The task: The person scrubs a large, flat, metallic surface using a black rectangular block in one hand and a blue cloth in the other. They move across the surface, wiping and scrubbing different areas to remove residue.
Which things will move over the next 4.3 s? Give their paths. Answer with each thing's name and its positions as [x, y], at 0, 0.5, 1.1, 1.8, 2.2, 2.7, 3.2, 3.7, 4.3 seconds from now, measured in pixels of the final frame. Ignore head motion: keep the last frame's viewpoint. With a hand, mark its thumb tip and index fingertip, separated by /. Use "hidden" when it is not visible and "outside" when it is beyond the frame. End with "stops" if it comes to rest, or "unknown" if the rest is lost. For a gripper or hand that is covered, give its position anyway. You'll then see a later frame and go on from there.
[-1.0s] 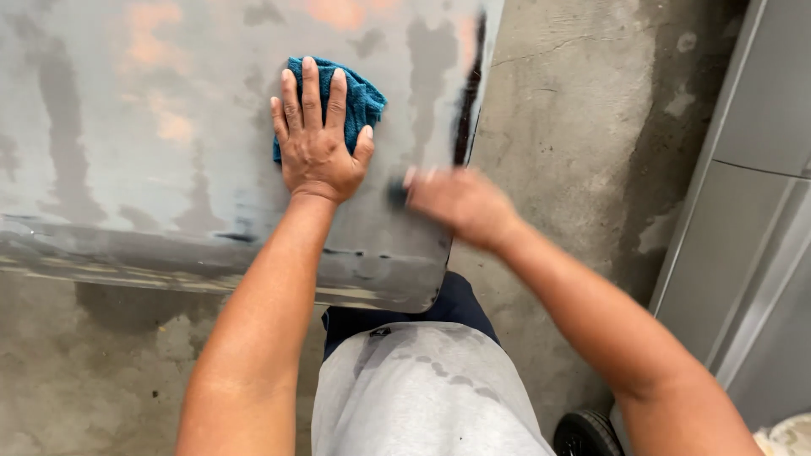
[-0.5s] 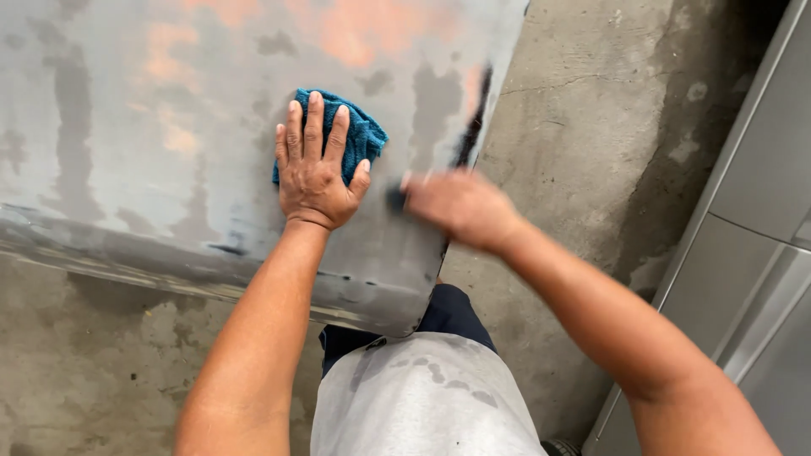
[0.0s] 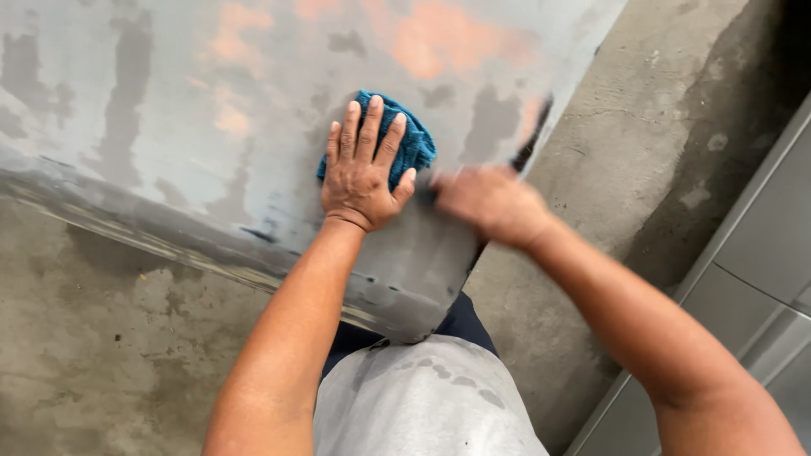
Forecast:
blue cloth: [379, 141] [372, 138] [382, 154] [189, 216] [347, 276] [414, 323] [366, 346] [271, 349] [132, 351]
black rectangular sanding block: [446, 199] [443, 161] [465, 167] [287, 279] [446, 332] [436, 346] [382, 365] [281, 385] [205, 297]
left hand: [411, 171]/[399, 114] [407, 169]/[394, 112] [417, 182]/[402, 124] [224, 234]/[187, 189] [368, 305]/[367, 261] [413, 315]/[425, 292] [364, 344]/[377, 314] [255, 345]/[265, 322] [113, 340]/[121, 326]
right hand: [472, 201]/[448, 197] [447, 172]/[433, 157] [459, 178]/[457, 165] [305, 290]/[291, 275] [436, 343]/[435, 326] [434, 339]/[442, 318] [379, 361]/[385, 334] [281, 386]/[276, 357] [214, 307]/[192, 292]

